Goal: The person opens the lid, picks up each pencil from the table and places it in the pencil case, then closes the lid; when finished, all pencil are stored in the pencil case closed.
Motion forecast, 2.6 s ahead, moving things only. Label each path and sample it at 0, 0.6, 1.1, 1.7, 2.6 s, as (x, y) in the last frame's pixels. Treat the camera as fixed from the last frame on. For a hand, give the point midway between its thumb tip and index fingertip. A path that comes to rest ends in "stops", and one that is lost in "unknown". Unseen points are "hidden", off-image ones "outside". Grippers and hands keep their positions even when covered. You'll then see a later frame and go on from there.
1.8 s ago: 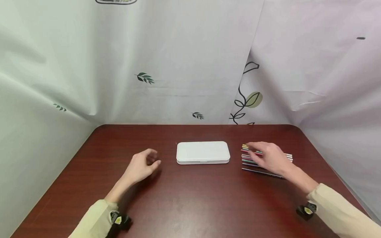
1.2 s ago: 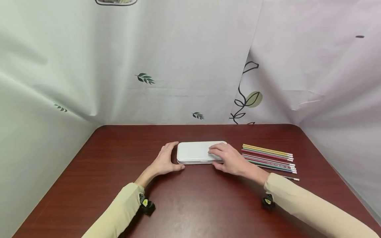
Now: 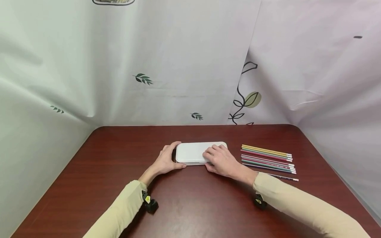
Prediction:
right hand: (203, 161) (203, 160) (206, 158) (219, 151) (224, 134)

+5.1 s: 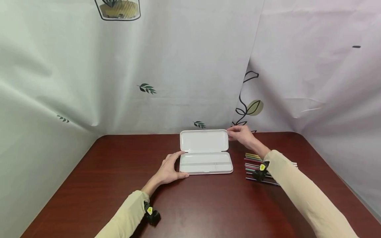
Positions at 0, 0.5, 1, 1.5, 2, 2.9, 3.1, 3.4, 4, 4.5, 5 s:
dark blue pencil: (273, 183) (273, 183) (273, 183) (273, 183) (274, 183) (274, 183) (274, 183) (274, 183) (253, 168) (235, 162) (223, 159)
right hand: (225, 133) (237, 134) (275, 165) (288, 185) (288, 189) (284, 189) (283, 189) (283, 188) (261, 172) (241, 164) (229, 160)

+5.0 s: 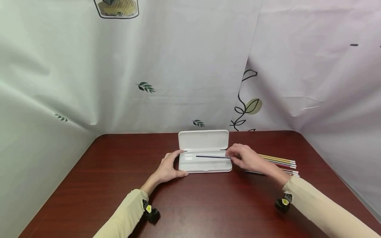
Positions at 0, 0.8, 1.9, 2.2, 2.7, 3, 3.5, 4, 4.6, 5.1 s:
dark blue pencil: (222, 157) (208, 157) (203, 160) (203, 160) hidden hidden hidden hidden hidden hidden
right hand: (228, 158) (214, 158) (211, 160) (210, 160) (216, 156) (239, 157) (277, 174) (287, 180) stops

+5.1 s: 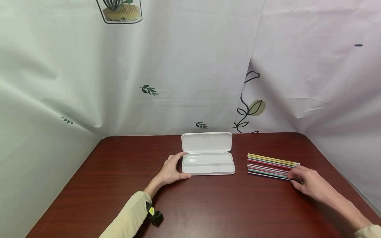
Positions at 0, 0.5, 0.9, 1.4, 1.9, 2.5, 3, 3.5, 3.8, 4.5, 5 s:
dark blue pencil: (276, 178) (276, 178) (275, 177) (268, 173) (252, 165) (238, 161) (229, 159) (221, 159) (216, 159) (209, 161) (208, 162)
right hand: (291, 183) (290, 183) (289, 184) (280, 178) (264, 170) (250, 164) (240, 161) (230, 161) (226, 160) (220, 161) (218, 162)

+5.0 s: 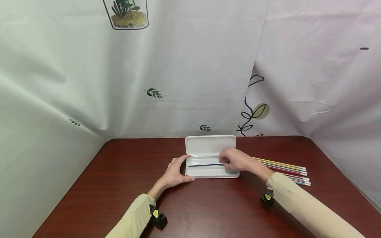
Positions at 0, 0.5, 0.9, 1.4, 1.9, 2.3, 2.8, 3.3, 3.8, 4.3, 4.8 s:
right hand: (222, 165) (222, 165) (238, 162) (271, 173) (291, 181) (293, 184) stops

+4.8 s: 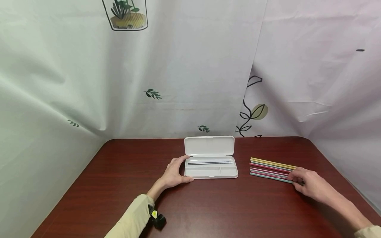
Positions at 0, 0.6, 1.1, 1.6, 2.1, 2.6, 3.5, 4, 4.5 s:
teal green pencil: (279, 180) (279, 181) (274, 176) (263, 170) (246, 166) (232, 163) (217, 163) (212, 165) (211, 165)
right hand: (292, 184) (292, 185) (286, 181) (274, 174) (258, 169) (245, 166) (230, 165) (225, 166) (221, 166)

